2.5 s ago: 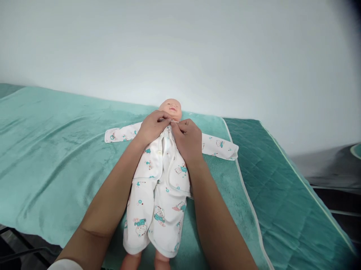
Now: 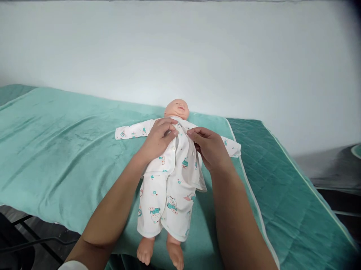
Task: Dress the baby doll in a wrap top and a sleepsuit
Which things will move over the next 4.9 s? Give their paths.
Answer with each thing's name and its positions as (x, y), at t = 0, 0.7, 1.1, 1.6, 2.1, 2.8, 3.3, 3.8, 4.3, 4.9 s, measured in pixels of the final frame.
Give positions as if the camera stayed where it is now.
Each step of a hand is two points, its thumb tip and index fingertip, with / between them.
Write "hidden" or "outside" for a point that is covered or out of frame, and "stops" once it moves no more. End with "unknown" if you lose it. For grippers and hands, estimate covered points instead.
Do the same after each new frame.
right hand: (186, 132)/(188, 137) (181, 134)/(179, 136) (182, 134)/(179, 135) (182, 134)/(179, 135) (181, 135)/(180, 134) (179, 137)/(179, 136) (178, 139)/(179, 137) (178, 140)/(178, 137) (177, 142)/(177, 136) (177, 141)/(177, 134)

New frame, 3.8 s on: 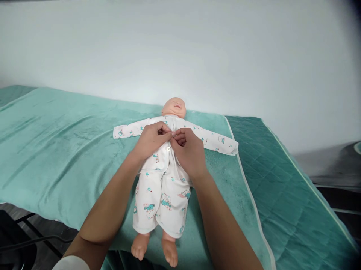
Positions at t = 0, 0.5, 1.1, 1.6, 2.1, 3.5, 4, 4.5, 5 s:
left hand: (173, 133)/(171, 136) (172, 135)/(173, 135) (172, 133)/(171, 131) (173, 132)/(176, 132) (168, 131)/(174, 131) (173, 148)/(169, 149) (176, 146)/(169, 148) (174, 150)/(169, 148) (174, 154)/(169, 150)
right hand: (173, 139)/(174, 135) (172, 140)/(173, 134) (173, 139)/(173, 132) (182, 135)/(182, 134) (180, 138)/(177, 134) (177, 145)/(179, 155) (172, 142)/(172, 154) (174, 140)/(174, 151) (172, 141)/(174, 150)

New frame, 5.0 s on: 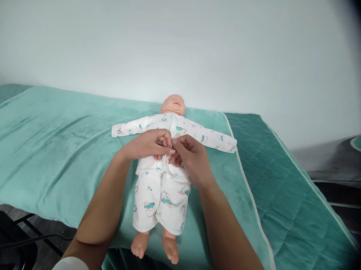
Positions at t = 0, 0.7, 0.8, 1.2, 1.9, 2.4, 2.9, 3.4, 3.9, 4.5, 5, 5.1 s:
left hand: (174, 152)/(168, 148) (167, 146)/(168, 141) (167, 145)/(167, 141) (171, 148)/(168, 146) (172, 147)/(169, 144) (156, 122)/(155, 120) (146, 121)/(147, 120) (150, 124)/(153, 123) stops
right hand: (171, 138)/(173, 148) (168, 144)/(171, 145) (169, 144)/(171, 145) (170, 144)/(171, 145) (168, 144)/(172, 146) (172, 142)/(174, 146) (200, 134)/(203, 133) (189, 137)/(190, 131) (189, 137)/(188, 133) stops

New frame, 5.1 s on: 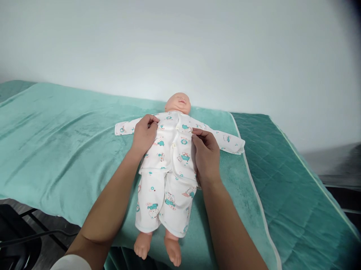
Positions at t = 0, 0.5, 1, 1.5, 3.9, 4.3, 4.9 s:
left hand: (155, 123)/(159, 123) (155, 123)/(159, 123) (150, 122)/(150, 127) (158, 131)/(155, 132) (237, 233)/(244, 211) (162, 137)/(167, 136) (172, 115)/(179, 113)
right hand: (195, 137)/(193, 133) (195, 137)/(193, 133) (195, 127)/(197, 121) (182, 108)/(186, 108) unknown

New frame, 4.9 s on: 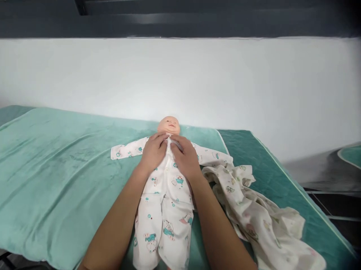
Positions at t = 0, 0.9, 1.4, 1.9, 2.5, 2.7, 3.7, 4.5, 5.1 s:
left hand: (165, 139)/(171, 136) (166, 140)/(173, 138) (167, 140)/(175, 138) (166, 141)/(174, 139) (168, 144)/(170, 146) (172, 150)/(170, 152) (168, 151)/(171, 153) (169, 154)/(171, 153) (170, 167)/(167, 170)
right hand: (173, 143)/(168, 137) (175, 144)/(168, 143) (174, 144)/(171, 138) (173, 144)/(168, 138) (177, 144)/(173, 141) (174, 146)/(173, 144) (177, 164)/(169, 154) (173, 167)/(165, 155) (175, 168)/(174, 171)

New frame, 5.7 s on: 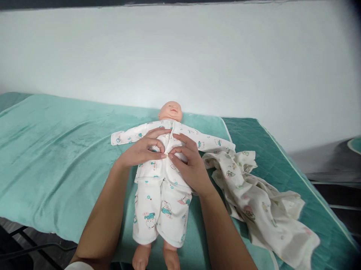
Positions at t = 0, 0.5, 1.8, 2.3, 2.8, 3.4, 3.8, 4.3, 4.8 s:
white baby wrap top with teal print: (168, 149) (168, 148) (169, 149) (170, 144) (175, 144) (168, 145) stops
cream patterned sleepsuit: (260, 201) (260, 201) (260, 201) (260, 201) (294, 214) (257, 191) stops
left hand: (167, 156)/(164, 158) (165, 155)/(162, 157) (171, 158)/(169, 160) (136, 124)/(135, 124) (145, 130)/(151, 124) (133, 131)/(141, 127) (139, 133)/(144, 126) stops
right hand: (172, 154)/(169, 155) (170, 155)/(167, 155) (173, 153)/(175, 154) (207, 142)/(211, 147) (228, 152)/(230, 153) (190, 130)/(183, 127) (193, 133)/(183, 126) (193, 128)/(186, 123) (145, 132)/(147, 128)

